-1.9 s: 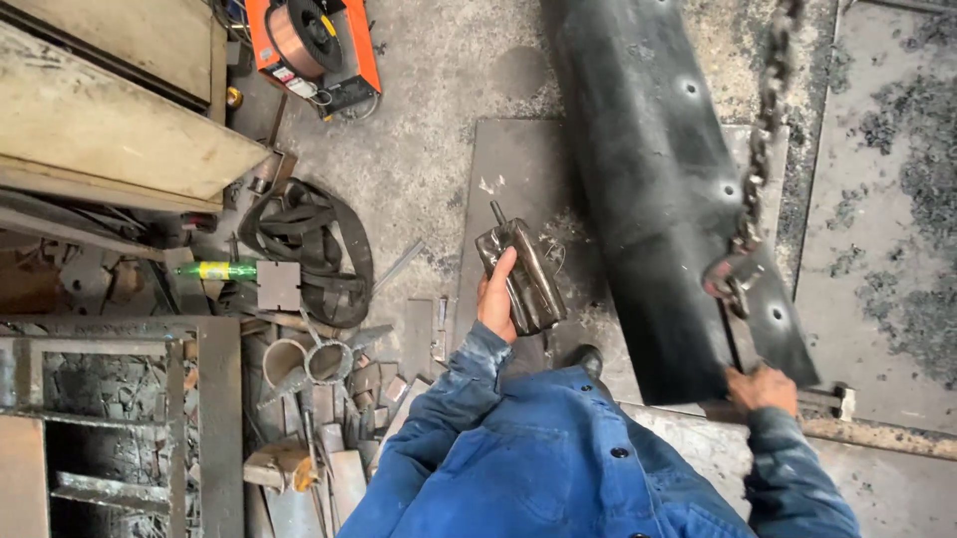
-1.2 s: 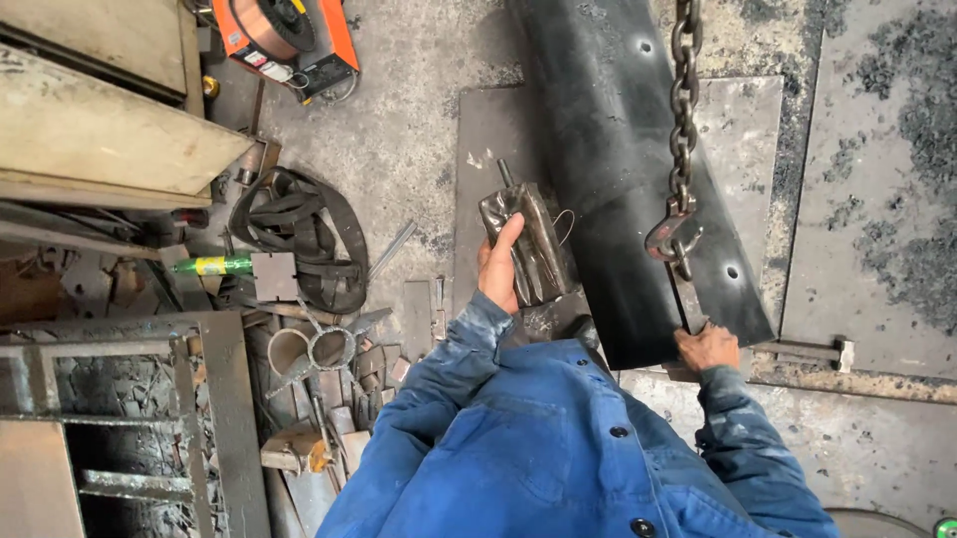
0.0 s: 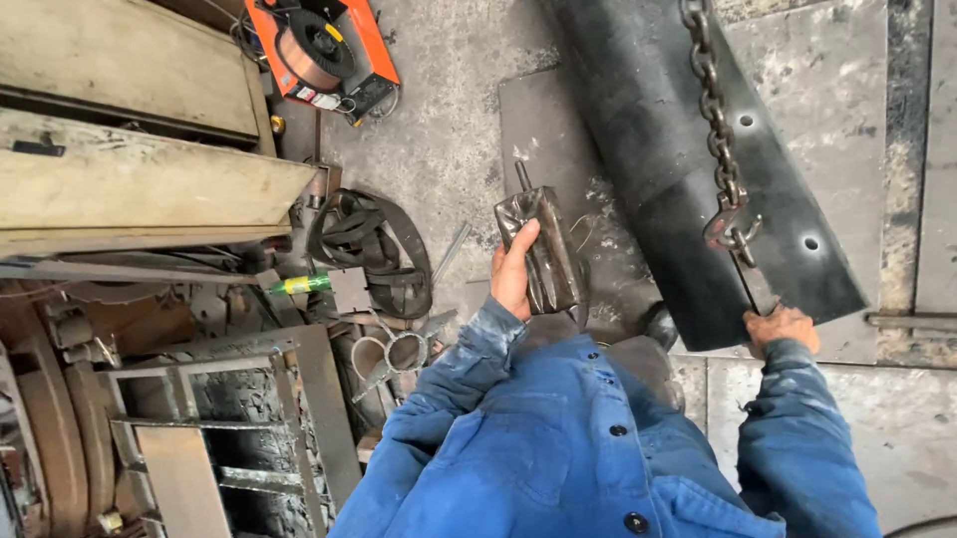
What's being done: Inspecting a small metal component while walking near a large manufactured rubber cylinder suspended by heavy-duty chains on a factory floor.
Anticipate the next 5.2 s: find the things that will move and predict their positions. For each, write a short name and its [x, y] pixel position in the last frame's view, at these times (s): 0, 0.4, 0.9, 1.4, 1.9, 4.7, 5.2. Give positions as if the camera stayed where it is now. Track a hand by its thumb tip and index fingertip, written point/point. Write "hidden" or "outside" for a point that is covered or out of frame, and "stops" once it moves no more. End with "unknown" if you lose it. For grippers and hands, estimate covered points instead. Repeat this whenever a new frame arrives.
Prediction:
plastic-wrapped crane remote control: [540, 250] [542, 246] [540, 223] [559, 233] [566, 240] [588, 356] [588, 352]
long black rubber cylinder: [695, 157] [705, 176] [720, 243] [722, 226] [715, 211] hidden hidden
steel lifting clamp on chain hook: [755, 284] [756, 295] [748, 304] [747, 300] [760, 295] hidden hidden
left hand: [532, 228]/[541, 221] [530, 225]/[538, 216] [545, 231]/[534, 204] [570, 253]/[556, 215] [574, 260]/[563, 225] [584, 342]/[584, 331] [584, 336]/[583, 327]
right hand: [746, 314]/[780, 313] [744, 321]/[774, 323] [737, 331]/[766, 320] [738, 328]/[767, 322] [752, 325]/[778, 319] unknown

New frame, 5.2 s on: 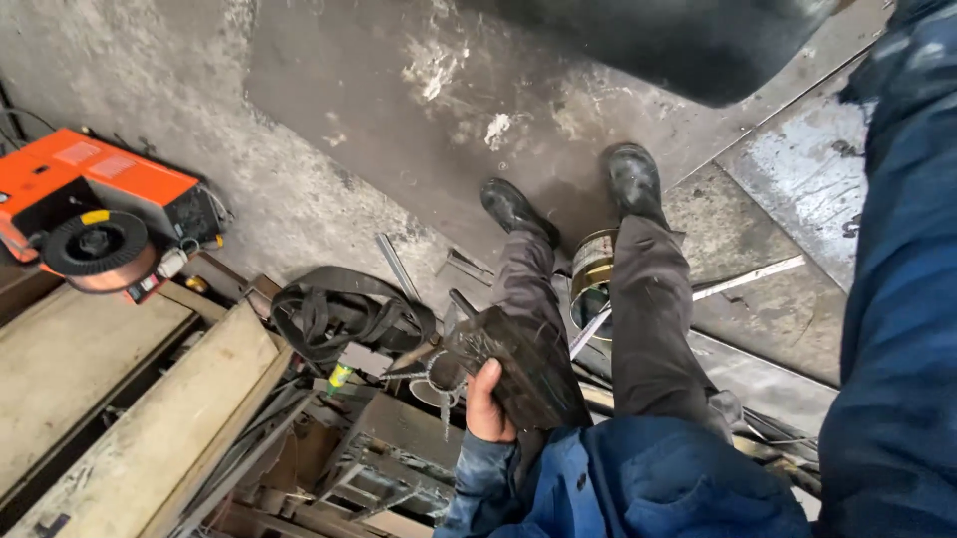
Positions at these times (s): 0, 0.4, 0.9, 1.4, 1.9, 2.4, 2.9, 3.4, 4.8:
plastic-wrapped crane remote control: [514, 371] [515, 359] [519, 353] [502, 391] [484, 413] [492, 416] [491, 435] [494, 444] [409, 490]
long black rubber cylinder: hidden hidden [668, 35] outside outside outside outside outside outside
steel lifting clamp on chain hook: hidden hidden [667, 78] [695, 60] [692, 44] [694, 35] outside outside [705, 26]
left hand: [492, 365]/[494, 337] [492, 351]/[498, 327] [499, 350]/[505, 322] [471, 367]/[487, 340] [446, 390]/[472, 366] [449, 392]/[479, 369] [443, 413]/[477, 384] [444, 428]/[480, 394] [353, 479]/[389, 447]

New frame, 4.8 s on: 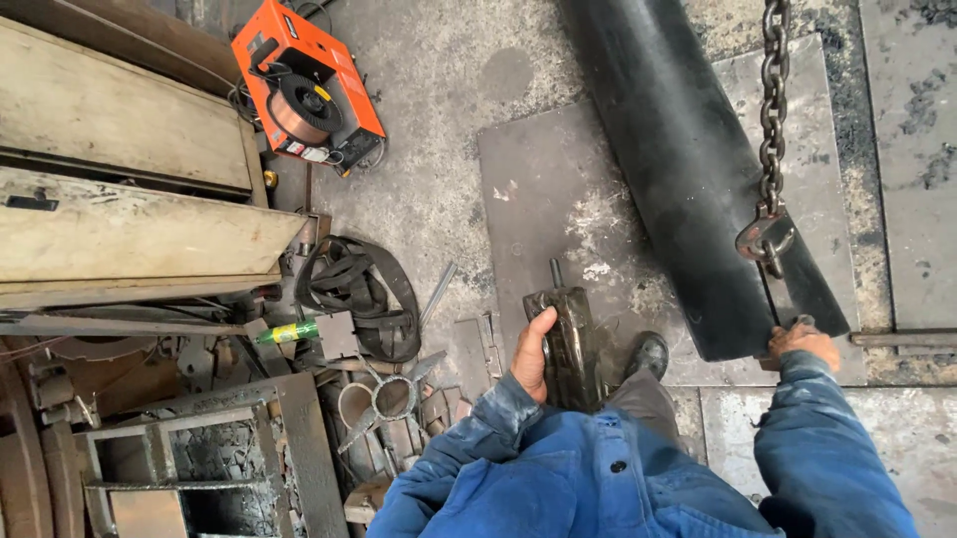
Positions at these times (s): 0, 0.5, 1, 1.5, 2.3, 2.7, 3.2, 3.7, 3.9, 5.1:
plastic-wrapped crane remote control: [565, 347] [554, 321] [562, 326] [575, 344] [611, 346] [611, 337] [563, 315] [534, 311] [525, 312] [586, 385]
long black rubber cylinder: [691, 164] [712, 163] [794, 178] [856, 200] [862, 215] [811, 203] [731, 250] [682, 229] [669, 223] [718, 295]
steel lifting clamp on chain hook: [778, 293] [806, 312] [909, 341] outside [945, 346] [857, 329] [783, 303] [724, 311] [710, 312] [761, 333]
left hand: [548, 312]/[572, 316] [541, 284]/[567, 292] [549, 288]/[574, 295] [564, 305]/[590, 316] [603, 306]/[623, 312] [609, 312]/[621, 304] [561, 293]/[578, 286] [534, 291]/[547, 281] [526, 290]/[540, 280] [590, 366]/[598, 361]
right hand: [771, 327]/[802, 334] [793, 348]/[824, 358] [890, 379]/[928, 383] [954, 392]/outside [918, 377]/outside [830, 358]/[869, 374] [762, 337]/[790, 360] [703, 345]/[733, 359] [690, 344]/[720, 356] [749, 363]/[772, 371]

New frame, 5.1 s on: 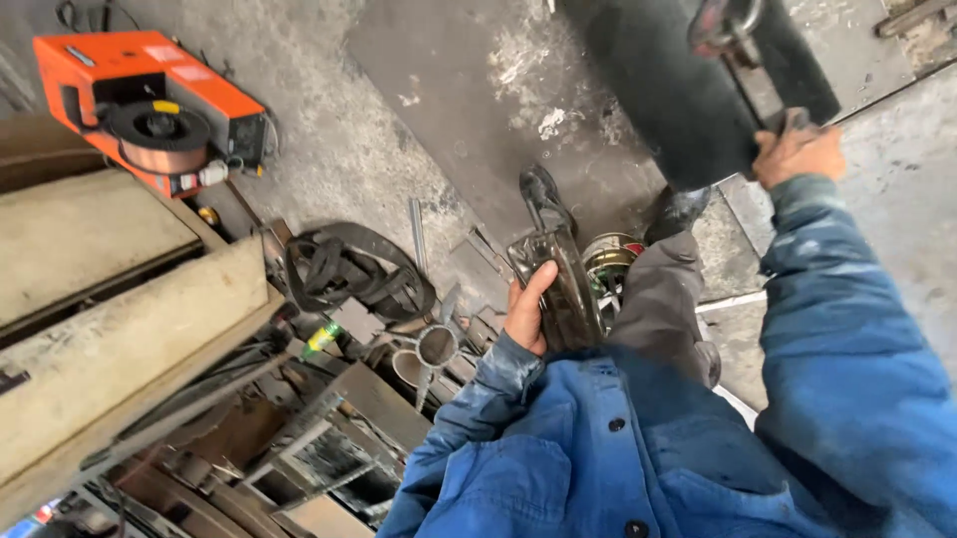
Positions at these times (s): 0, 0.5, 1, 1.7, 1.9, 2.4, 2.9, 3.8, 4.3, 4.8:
plastic-wrapped crane remote control: [556, 290] [532, 292] [515, 291] [519, 287] [517, 286] [517, 288] [519, 296] [509, 318] [507, 338] [459, 313]
long black rubber cylinder: [688, 75] [667, 70] [662, 80] [682, 141] [683, 139] [669, 141] [674, 119] [614, 22] outside outside
steel lifting clamp on chain hook: [760, 93] [728, 112] [723, 130] [655, 154] [652, 156] [635, 163] [642, 165] [653, 153] [664, 137] [677, 116]
left hand: [549, 268]/[559, 254] [523, 271]/[534, 260] [504, 270]/[512, 260] [507, 268]/[517, 262] [507, 268]/[515, 261] [498, 260]/[516, 255] [499, 267]/[519, 263] [480, 285]/[510, 282] [470, 306]/[502, 296] [414, 278]/[452, 272]
right hand: [756, 138]/[790, 132] [729, 155]/[758, 145] [721, 165]/[738, 171] [671, 193]/[692, 186] [673, 186]/[678, 199] [639, 208]/[656, 207] [638, 214]/[657, 203] [648, 202]/[665, 190] [661, 186]/[680, 174] [674, 173]/[702, 156]

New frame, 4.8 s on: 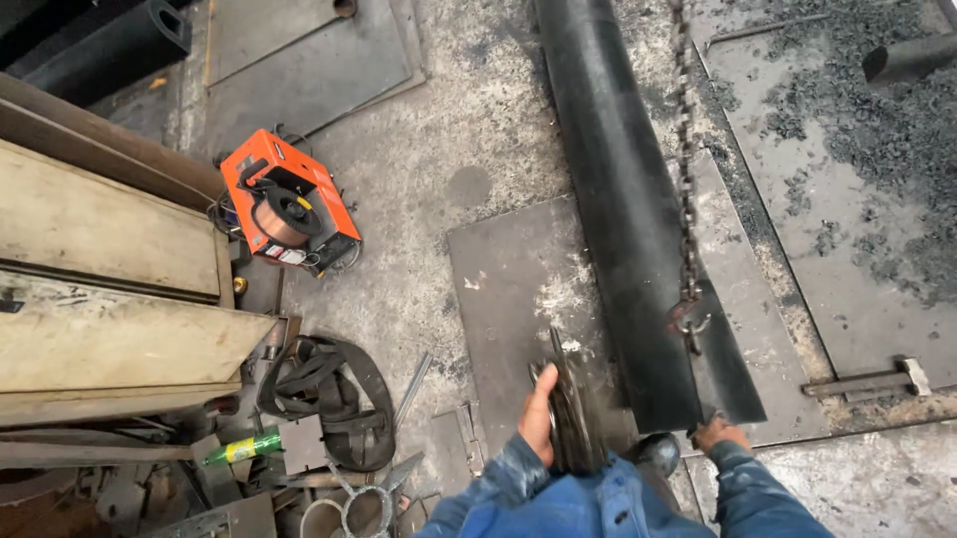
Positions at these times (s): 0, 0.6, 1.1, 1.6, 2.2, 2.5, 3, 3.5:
plastic-wrapped crane remote control: [570, 414] [479, 372] [510, 372] [530, 350] [558, 360] [570, 366] [582, 369] [584, 368]
long black rubber cylinder: [631, 209] [622, 172] [633, 184] [667, 229] [704, 215] [731, 215] [776, 218] [796, 233]
steel lifting clamp on chain hook: [701, 381] [716, 355] [720, 343] [770, 357] [850, 357] [899, 361] outside outside
left hand: [549, 370]/[575, 381] [453, 337]/[479, 340] [484, 339]/[509, 343] [508, 316]/[534, 319] [537, 321]/[562, 327] [549, 326]/[577, 334] [561, 329]/[588, 337] [564, 328]/[591, 337]
right hand: [694, 423]/[715, 421] [706, 402]/[715, 400] [712, 376]/[736, 385] [762, 390]/[793, 377] [824, 389]/[887, 387] [868, 393]/[941, 395] [935, 393]/outside outside

